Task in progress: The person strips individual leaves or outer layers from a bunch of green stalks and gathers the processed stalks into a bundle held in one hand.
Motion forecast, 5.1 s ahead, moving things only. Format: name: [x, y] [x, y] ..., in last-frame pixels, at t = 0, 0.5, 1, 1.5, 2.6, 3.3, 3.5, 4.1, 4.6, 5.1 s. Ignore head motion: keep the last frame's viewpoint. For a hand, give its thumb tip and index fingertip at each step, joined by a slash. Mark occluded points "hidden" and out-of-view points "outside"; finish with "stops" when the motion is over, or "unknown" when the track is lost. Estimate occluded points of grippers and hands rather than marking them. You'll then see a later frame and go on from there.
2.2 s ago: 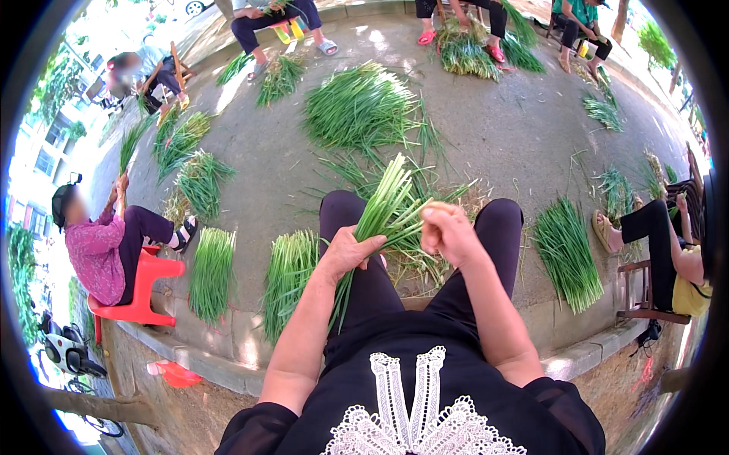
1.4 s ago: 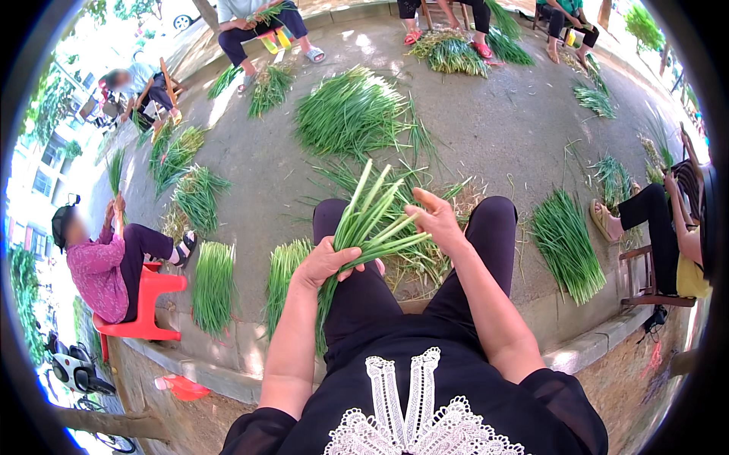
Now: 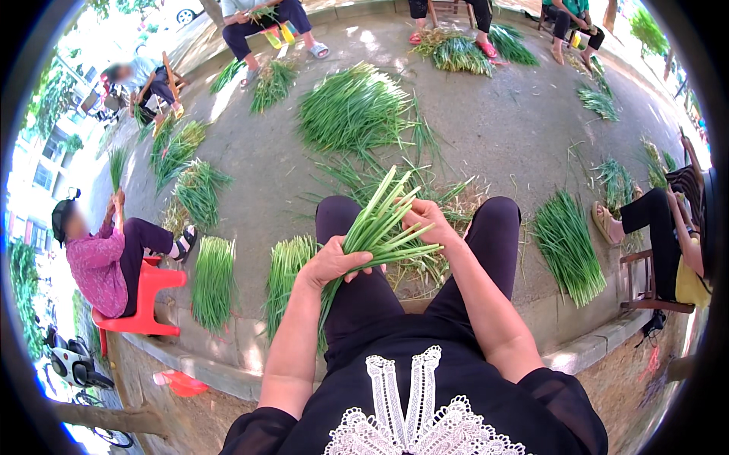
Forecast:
bunch of green stalks: [362, 240] [363, 239] [368, 241] [369, 243] [360, 242] [359, 242] [355, 244] [364, 237] [364, 240] [379, 246]
right hand: [398, 211]/[393, 202] [392, 226]/[387, 224] [437, 209]/[438, 193] [422, 204]/[421, 207] [312, 282]/[283, 264] [345, 303]/[325, 287] [392, 234]/[384, 219] [431, 184]/[434, 173] [409, 212]/[405, 205] [440, 191]/[439, 181]

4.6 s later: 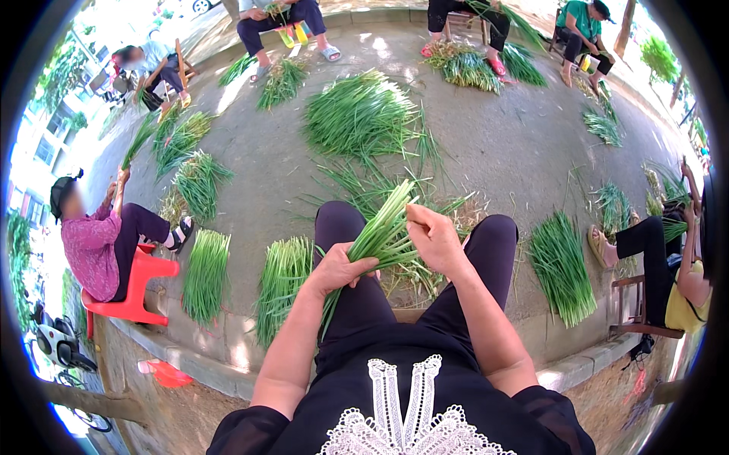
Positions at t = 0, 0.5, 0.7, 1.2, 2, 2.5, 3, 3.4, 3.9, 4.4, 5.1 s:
bunch of green stalks: [364, 247] [378, 254] [378, 255] [380, 257] [378, 256] [360, 243] [362, 243] [363, 242] stops
right hand: [411, 223]/[408, 216] [444, 205]/[443, 196] [443, 201]/[441, 193] [416, 213]/[422, 199] [452, 195]/[452, 197] [415, 211]/[416, 198] [411, 214]/[410, 197] [427, 207]/[431, 191] [420, 189]/[429, 162] [437, 174]/[442, 157] [411, 192]/[413, 178]

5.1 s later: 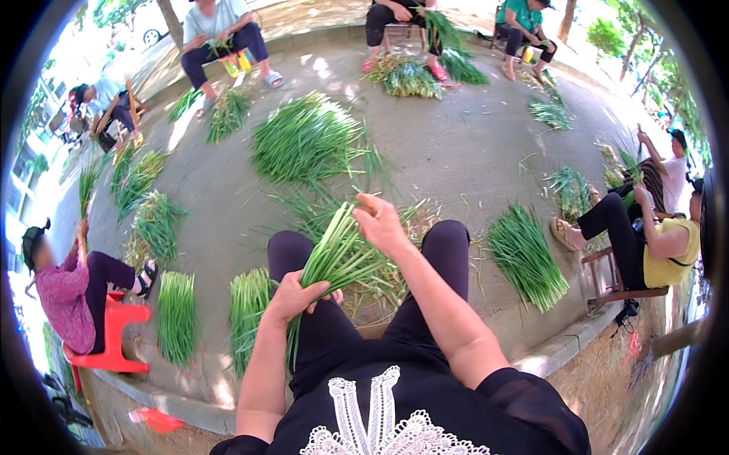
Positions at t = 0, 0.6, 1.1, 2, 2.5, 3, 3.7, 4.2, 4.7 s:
bunch of green stalks: [319, 270] [314, 269] [314, 270] [315, 271] [309, 266] [307, 265] stops
left hand: [327, 285]/[328, 285] [327, 280]/[329, 282] [327, 281]/[329, 282] [327, 283]/[328, 282] [322, 278]/[324, 277] [321, 275]/[323, 276] stops
right hand: [353, 212]/[355, 198] [416, 206]/[419, 194] [382, 212]/[379, 204] [368, 225]/[374, 235] [392, 242]/[390, 234] [369, 253]/[365, 258] [411, 215]/[397, 219] [397, 254]/[392, 240] unknown

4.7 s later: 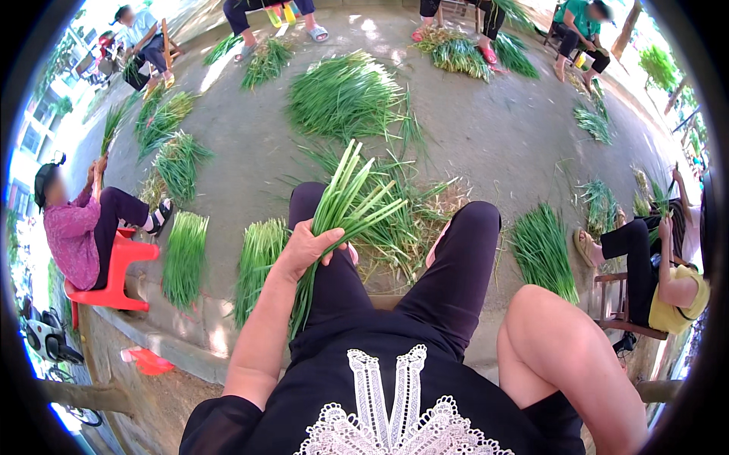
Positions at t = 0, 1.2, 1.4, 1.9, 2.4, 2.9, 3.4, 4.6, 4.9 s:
bunch of green stalks: [329, 217] [329, 219] [331, 219] [330, 217] [323, 211] [320, 226] [325, 228] [342, 244] [342, 242]
left hand: [342, 231]/[342, 232] [345, 230]/[345, 229] [345, 232]/[345, 230] [341, 233]/[341, 231] [336, 226]/[337, 226] [334, 243]/[332, 238] [342, 243]/[338, 238] [352, 263]/[353, 259] [352, 260]/[353, 257]

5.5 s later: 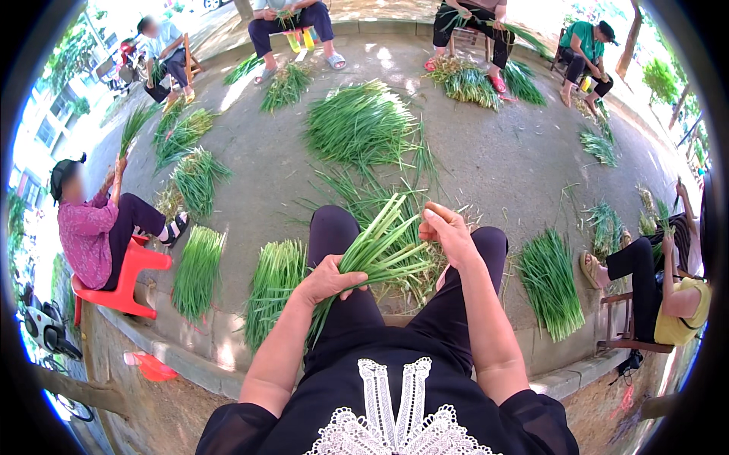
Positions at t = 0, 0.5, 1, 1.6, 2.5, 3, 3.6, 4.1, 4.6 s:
bunch of green stalks: [357, 260] [360, 263] [363, 264] [365, 267] [366, 263] [369, 267] [370, 269] [369, 267] [361, 258]
right hand: [427, 211]/[423, 203] [422, 215]/[424, 202] [421, 221]/[419, 223] [398, 243]/[405, 254] [449, 210]/[447, 203] [435, 203]/[433, 204] [406, 242]/[401, 233] [400, 240]/[401, 238] [464, 214]/[463, 208]

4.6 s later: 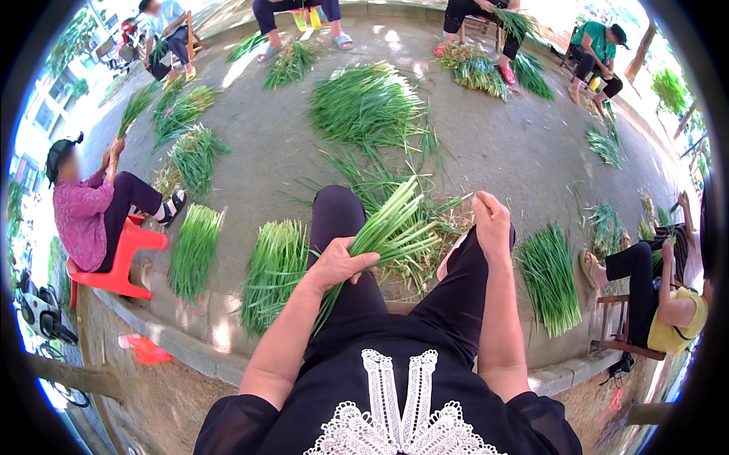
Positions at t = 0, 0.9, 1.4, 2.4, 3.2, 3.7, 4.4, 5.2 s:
right hand: [474, 203]/[474, 196] [445, 222]/[439, 223] [425, 222]/[422, 215] [452, 218]/[452, 206] [444, 220]/[435, 225] [434, 228]/[430, 228] [439, 224]/[430, 221] [435, 225]/[426, 228]

